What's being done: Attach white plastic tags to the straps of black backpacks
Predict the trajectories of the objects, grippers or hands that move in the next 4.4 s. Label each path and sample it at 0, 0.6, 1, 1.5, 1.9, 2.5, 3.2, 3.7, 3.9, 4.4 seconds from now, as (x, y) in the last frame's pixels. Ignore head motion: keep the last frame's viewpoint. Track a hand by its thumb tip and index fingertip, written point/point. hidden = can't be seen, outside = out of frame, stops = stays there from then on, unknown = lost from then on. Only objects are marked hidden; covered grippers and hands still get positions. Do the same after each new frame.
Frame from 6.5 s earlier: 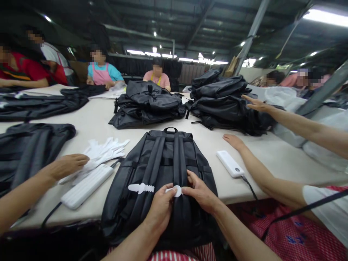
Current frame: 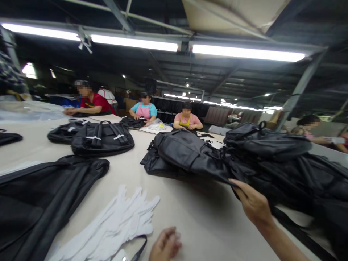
black backpack: (190, 154) (234, 249) outside outside outside outside outside outside outside outside
left hand: (169, 228)/(175, 222) (180, 241)/(181, 235) outside unknown
right hand: (234, 191)/(229, 183) outside outside outside outside/(296, 260) outside/(294, 255) outside/(298, 256) outside outside outside

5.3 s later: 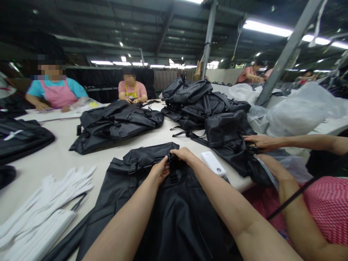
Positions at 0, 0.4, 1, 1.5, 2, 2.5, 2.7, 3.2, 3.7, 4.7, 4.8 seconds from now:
black backpack: (158, 207) (159, 203) (159, 204) (156, 206) (156, 205) (157, 208) (154, 209) (156, 212) (150, 213) (153, 221) (151, 219)
left hand: (167, 157)/(169, 162) (169, 158)/(170, 161) (174, 165)/(169, 169) (174, 167)/(171, 167) (174, 169)/(172, 168) (173, 169)/(169, 173) (172, 170)/(169, 174) (172, 169)/(170, 174) (172, 170)/(169, 175) (137, 173)/(139, 177) (124, 182)/(126, 184)
right hand: (171, 150)/(175, 157) (174, 168)/(177, 172) (175, 170)/(173, 172) (181, 178)/(179, 180) (177, 179)/(177, 179) (175, 175)/(172, 175) (175, 179)/(174, 179) (181, 201)/(177, 200) (179, 246)/(175, 248) (178, 243)/(173, 253) (166, 213)/(164, 218)

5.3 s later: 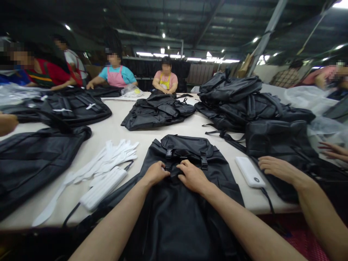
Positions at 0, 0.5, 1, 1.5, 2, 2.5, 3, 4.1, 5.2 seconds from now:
black backpack: (182, 197) (182, 198) (181, 198) (182, 196) (181, 195) (182, 194) (180, 194) (185, 199) (191, 188)
left hand: (169, 173)/(166, 168) (168, 165)/(167, 165) (167, 164)/(167, 161) (167, 165)/(166, 165) (166, 166)/(167, 164) (170, 159)/(168, 163) (170, 157)/(165, 163) (173, 162)/(170, 166) (177, 162)/(171, 159)
right hand: (180, 177)/(178, 169) (186, 209)/(181, 211) (174, 160)/(172, 158) (172, 155)/(171, 156) (171, 156)/(172, 158) (173, 160)/(173, 161) (170, 161)/(170, 161) (159, 200)/(155, 199) (207, 196)/(202, 188)

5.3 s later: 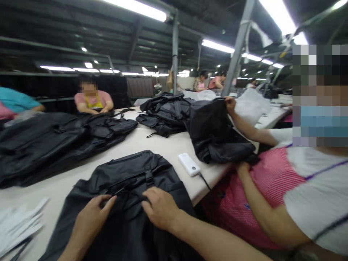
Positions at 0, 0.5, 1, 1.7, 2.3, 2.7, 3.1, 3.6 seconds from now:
black backpack: (125, 210) (136, 185) (121, 201) (106, 238) (109, 241) (109, 233) (124, 227) (129, 221)
right hand: (145, 203)/(144, 197) (133, 190)/(136, 183) (127, 213)/(126, 220) (131, 226)/(118, 209) (102, 234)/(110, 225) (110, 216)/(110, 215) (95, 183)/(98, 177) (93, 192)/(99, 190)

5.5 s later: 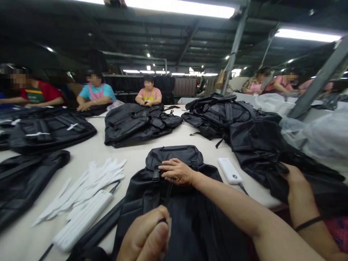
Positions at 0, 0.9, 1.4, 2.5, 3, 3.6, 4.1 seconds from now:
black backpack: (174, 207) (171, 211) (172, 215) (174, 211) (175, 214) (177, 215) (176, 207)
left hand: (168, 233)/(167, 254) outside/(192, 260) (170, 243)/(171, 249) (180, 197)/(182, 188) unknown
right hand: (166, 180)/(162, 178) (177, 179)/(171, 166) (172, 239)/(169, 238) (183, 204)/(181, 194) (162, 233)/(158, 225) (173, 178)/(169, 176) (192, 163)/(189, 163)

